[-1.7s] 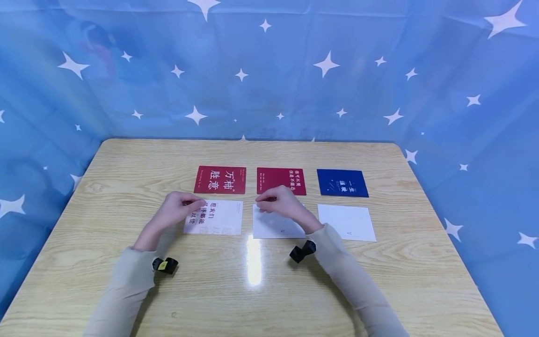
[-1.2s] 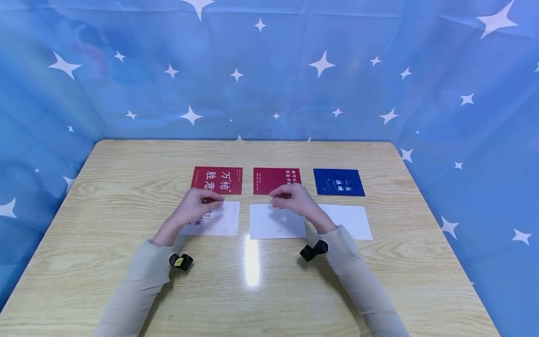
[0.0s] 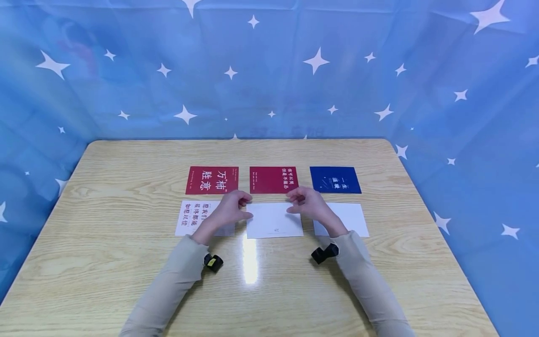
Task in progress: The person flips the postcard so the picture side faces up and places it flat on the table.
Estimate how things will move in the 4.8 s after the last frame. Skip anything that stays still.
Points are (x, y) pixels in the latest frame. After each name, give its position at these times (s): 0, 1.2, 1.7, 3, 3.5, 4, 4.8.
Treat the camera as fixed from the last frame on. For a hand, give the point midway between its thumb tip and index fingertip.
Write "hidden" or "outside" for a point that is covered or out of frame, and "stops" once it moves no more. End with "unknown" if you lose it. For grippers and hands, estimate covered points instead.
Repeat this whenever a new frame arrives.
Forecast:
white postcard with dark red text: (275, 220) (275, 220) (275, 220) (279, 209) (277, 213) stops
left hand: (258, 208) (260, 210) (257, 212) (258, 210) (260, 216) stops
right hand: (293, 204) (295, 210) (298, 211) (313, 209) (309, 218) stops

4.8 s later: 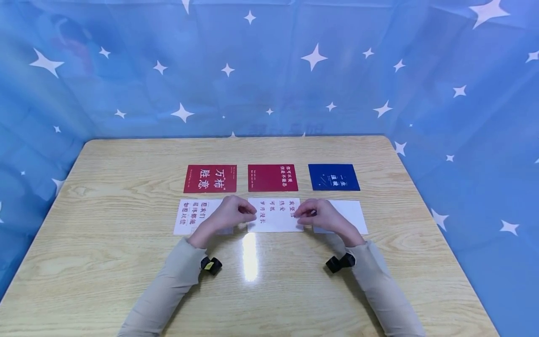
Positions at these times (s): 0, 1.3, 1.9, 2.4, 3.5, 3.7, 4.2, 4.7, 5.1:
white postcard with red and grey text: (340, 216) (340, 216) (340, 216) (339, 216) (345, 212) (346, 208) (349, 204) (353, 207) (349, 210)
left hand: (263, 216) (325, 205) (324, 205) (323, 206) (327, 206) (328, 205) (329, 203) (333, 203) (332, 208)
right hand: (304, 218) (356, 203) (361, 205) (360, 207) (372, 208) (377, 206) (381, 205) (388, 210) (380, 215)

